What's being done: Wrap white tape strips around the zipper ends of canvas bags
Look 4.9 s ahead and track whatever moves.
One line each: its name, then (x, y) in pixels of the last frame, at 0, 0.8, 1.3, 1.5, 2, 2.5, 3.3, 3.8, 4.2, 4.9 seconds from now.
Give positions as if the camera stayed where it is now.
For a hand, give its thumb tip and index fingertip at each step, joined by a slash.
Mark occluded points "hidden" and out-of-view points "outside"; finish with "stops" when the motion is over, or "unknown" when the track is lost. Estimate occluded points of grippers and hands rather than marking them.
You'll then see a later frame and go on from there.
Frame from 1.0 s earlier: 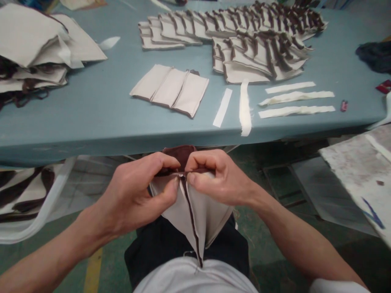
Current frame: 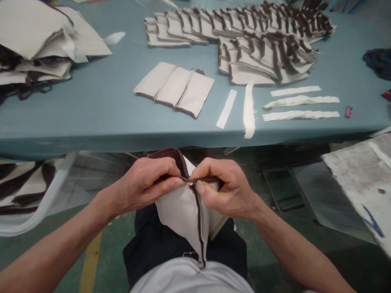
beige canvas bag with brown lining: (189, 208) (188, 204) (193, 211) (192, 204) (192, 205) (170, 203) (197, 201) (177, 206) (181, 196) (183, 190)
left hand: (180, 178)/(174, 188) (187, 186)/(179, 190) (190, 193)/(173, 219) (201, 203)/(180, 232) (187, 201)/(162, 226) (148, 166)/(136, 181) (196, 167)/(190, 175) (182, 158)/(175, 169) (174, 160)/(171, 166) (177, 157)/(170, 169)
right hand: (200, 182)/(193, 190) (193, 182)/(195, 186) (193, 189)/(196, 198) (205, 192)/(200, 199) (211, 168)/(209, 178) (199, 174)/(206, 181) (201, 161)/(206, 168) (177, 173)/(194, 172) (178, 165)/(185, 170) (181, 158)/(186, 160)

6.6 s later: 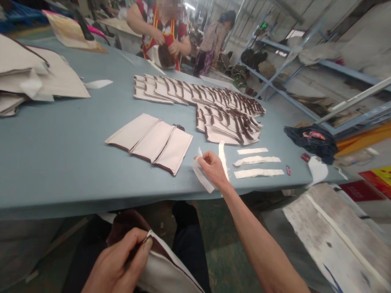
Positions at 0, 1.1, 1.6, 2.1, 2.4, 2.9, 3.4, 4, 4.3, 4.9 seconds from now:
beige canvas bag with brown lining: (156, 256) outside outside outside outside outside outside outside outside outside
short white tape strip: (202, 173) outside outside hidden hidden outside outside outside outside outside
left hand: (152, 242)/(149, 259) (172, 289)/outside (149, 292)/outside (141, 281)/(148, 289) (140, 277)/(145, 282) (138, 275)/outside (144, 272)/outside (140, 274)/outside (136, 279)/outside outside
right hand: (198, 157)/(200, 161) outside (151, 287)/(159, 270) outside outside (153, 292)/outside (155, 285)/outside outside outside (154, 289)/(167, 289)

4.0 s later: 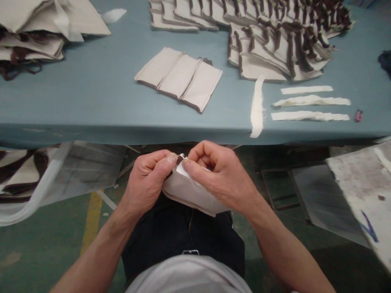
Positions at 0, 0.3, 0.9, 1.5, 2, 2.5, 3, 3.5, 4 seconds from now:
beige canvas bag with brown lining: (191, 190) (191, 192) (196, 190) (197, 192) (205, 206) (195, 208) (191, 212) (193, 200) (200, 212)
short white tape strip: (189, 174) (191, 174) (194, 175) (196, 187) (202, 197) (205, 207) (199, 204) (198, 204) (208, 208)
left hand: (175, 155)/(168, 177) (173, 155)/(172, 176) (181, 169)/(187, 173) (179, 171)/(185, 177) (185, 174)/(187, 181) (188, 183)/(194, 192) (178, 180)/(184, 182) (180, 181)/(198, 184) (183, 185)/(192, 177)
right hand: (184, 163)/(191, 169) (183, 163)/(191, 169) (186, 164)/(196, 168) (179, 164)/(195, 169) (194, 168)/(194, 168) (193, 188)/(186, 155) (190, 180)/(206, 183) (191, 182)/(198, 183) (202, 183)/(202, 186)

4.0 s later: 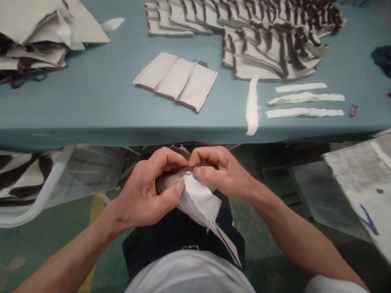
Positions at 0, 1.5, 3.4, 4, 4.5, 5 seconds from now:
beige canvas bag with brown lining: (194, 202) (204, 209) hidden hidden hidden hidden
beige paneled canvas bag with brown lining: (176, 81) (176, 81) (176, 81) (173, 77) (175, 86) (156, 160)
short white tape strip: (202, 198) (194, 199) hidden hidden hidden hidden
left hand: (179, 178)/(187, 171) (196, 160)/(175, 179) (44, 124)/(53, 130) (181, 87)/(184, 97) (180, 93)/(180, 108) unknown
right hand: (196, 175)/(196, 178) (190, 170)/(202, 177) (179, 165)/(182, 172) (199, 105)/(192, 100) (195, 116)/(193, 110) (211, 146)/(203, 145)

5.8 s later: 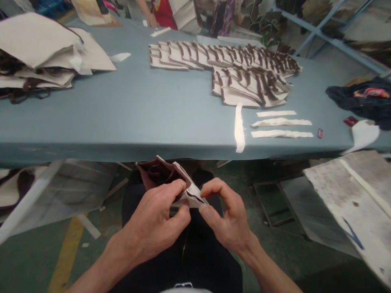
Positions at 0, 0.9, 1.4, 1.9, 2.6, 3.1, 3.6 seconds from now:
beige paneled canvas bag with brown lining: (174, 186) (184, 198) (185, 202) (173, 200) (178, 202) (175, 218) (177, 221)
left hand: (183, 202)/(185, 209) (185, 199)/(189, 207) (187, 202)/(191, 208) (174, 201)/(176, 216) (182, 209)/(181, 217) (171, 215)/(171, 226) (175, 216)/(166, 230)
right hand: (200, 202)/(203, 201) (183, 206)/(192, 207) (185, 204)/(193, 209) (178, 209)/(182, 216) (185, 208)/(191, 208) (172, 212)/(173, 211) (174, 209)/(182, 214)

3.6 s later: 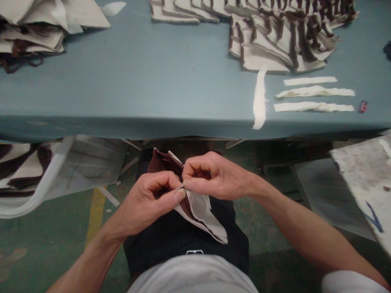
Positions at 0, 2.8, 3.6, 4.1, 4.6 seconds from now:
beige paneled canvas bag with brown lining: (188, 195) (184, 146) (234, 141) (229, 142) (216, 151)
long frayed white tape strip: (260, 98) (266, 85) (261, 95) (252, 110) (243, 119)
left hand: (185, 191)/(176, 203) (204, 144)/(200, 143) (252, 116)/(241, 129) (242, 122)/(234, 132) (222, 138)/(224, 139)
right hand: (184, 184)/(193, 189) (260, 114)/(258, 117) (244, 127)/(244, 128) (242, 123)/(231, 120) (252, 109)/(233, 111)

